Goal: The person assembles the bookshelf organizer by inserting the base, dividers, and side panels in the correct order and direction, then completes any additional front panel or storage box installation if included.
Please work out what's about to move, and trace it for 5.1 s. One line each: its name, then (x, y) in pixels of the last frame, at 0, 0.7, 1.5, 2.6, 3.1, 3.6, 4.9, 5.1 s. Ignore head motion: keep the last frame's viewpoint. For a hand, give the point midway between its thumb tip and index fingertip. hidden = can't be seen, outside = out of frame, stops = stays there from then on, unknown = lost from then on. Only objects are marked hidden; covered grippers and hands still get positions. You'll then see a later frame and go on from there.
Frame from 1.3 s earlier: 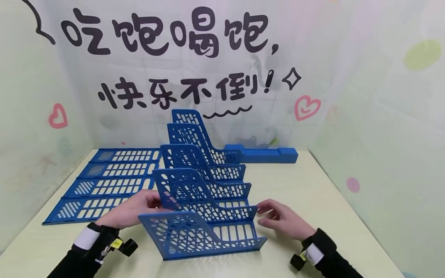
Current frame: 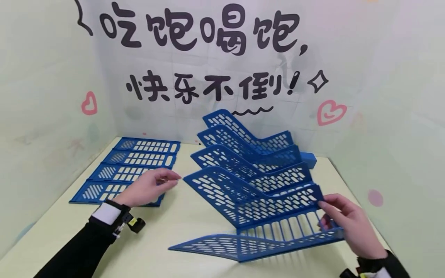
blue perforated side panel: (254, 247) (304, 249) (337, 255) (374, 233) (374, 233) (374, 233) (382, 223) (351, 261)
blue organizer frame with dividers: (259, 179) (303, 181) (323, 186) (337, 185) (337, 185) (337, 184) (334, 178) (333, 177)
flat blue four-section slotted panel: (132, 168) (143, 173) (188, 195) (199, 203) (200, 204) (203, 202) stops
left hand: (173, 182) (153, 185) (198, 211) (202, 194) (196, 198) stops
right hand: (313, 203) (362, 196) (372, 184) (298, 86) (249, 144) (248, 151) (238, 150) (249, 176)

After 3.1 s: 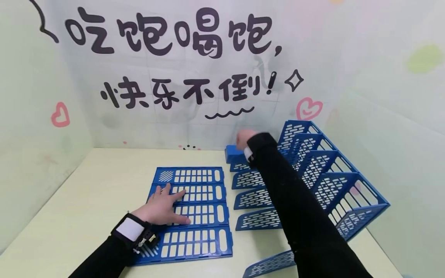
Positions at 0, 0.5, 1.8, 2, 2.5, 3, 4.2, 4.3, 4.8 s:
blue perforated side panel: (350, 228) (350, 228) (356, 215) (332, 253) (329, 259) (313, 261) (309, 255) (309, 255) (304, 255)
blue organizer frame with dividers: (316, 181) (316, 180) (313, 174) (313, 173) (312, 174) (308, 173) (303, 171) stops
right hand: (232, 146) (232, 153) (222, 152) (234, 178) (233, 171) (228, 167) (231, 208) (235, 208) (227, 189)

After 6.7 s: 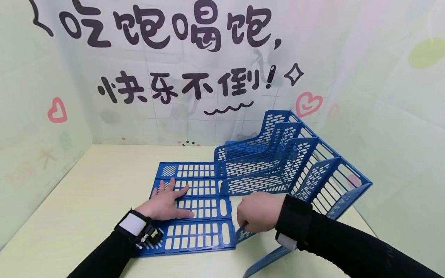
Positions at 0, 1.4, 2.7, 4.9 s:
blue perforated side panel: (276, 256) (308, 228) (312, 218) hidden
flat blue four-section slotted panel: (190, 203) (190, 203) (190, 203) (199, 205)
right hand: (241, 227) (231, 260) unknown

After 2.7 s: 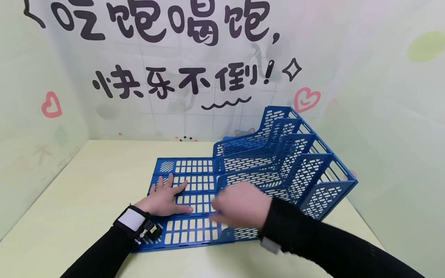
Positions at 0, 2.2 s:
left hand: (186, 194) (177, 206)

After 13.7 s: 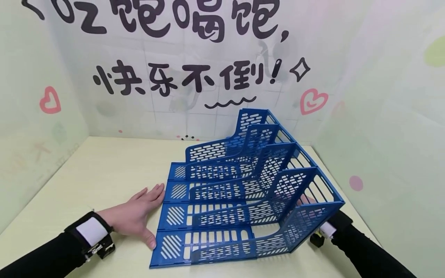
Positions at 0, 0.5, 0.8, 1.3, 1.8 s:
blue perforated side panel: hidden hidden hidden (269, 245) (252, 245)
left hand: (158, 215) (156, 217) (153, 219) (153, 228) (153, 228)

